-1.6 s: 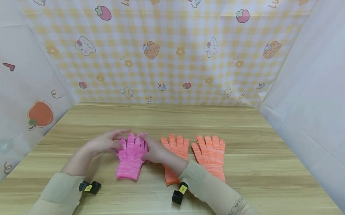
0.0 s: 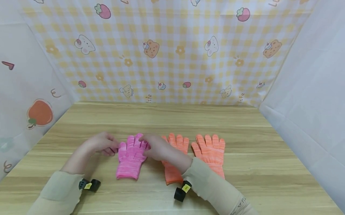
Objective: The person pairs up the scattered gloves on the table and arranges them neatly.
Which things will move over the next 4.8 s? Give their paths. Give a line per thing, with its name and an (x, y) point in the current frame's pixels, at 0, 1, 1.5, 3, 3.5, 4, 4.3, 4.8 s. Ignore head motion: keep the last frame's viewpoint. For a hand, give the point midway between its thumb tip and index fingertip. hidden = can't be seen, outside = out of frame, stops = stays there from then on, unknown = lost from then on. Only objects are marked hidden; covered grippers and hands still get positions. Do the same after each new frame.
right hand: (138, 147) (135, 168) (136, 166) (194, 146) unknown

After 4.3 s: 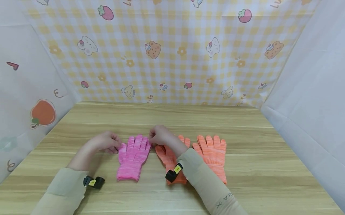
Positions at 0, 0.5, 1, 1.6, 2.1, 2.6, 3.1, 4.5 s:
left hand: (119, 148) (118, 147) (120, 146) (122, 146) (122, 147) (123, 143) (127, 146) (131, 153)

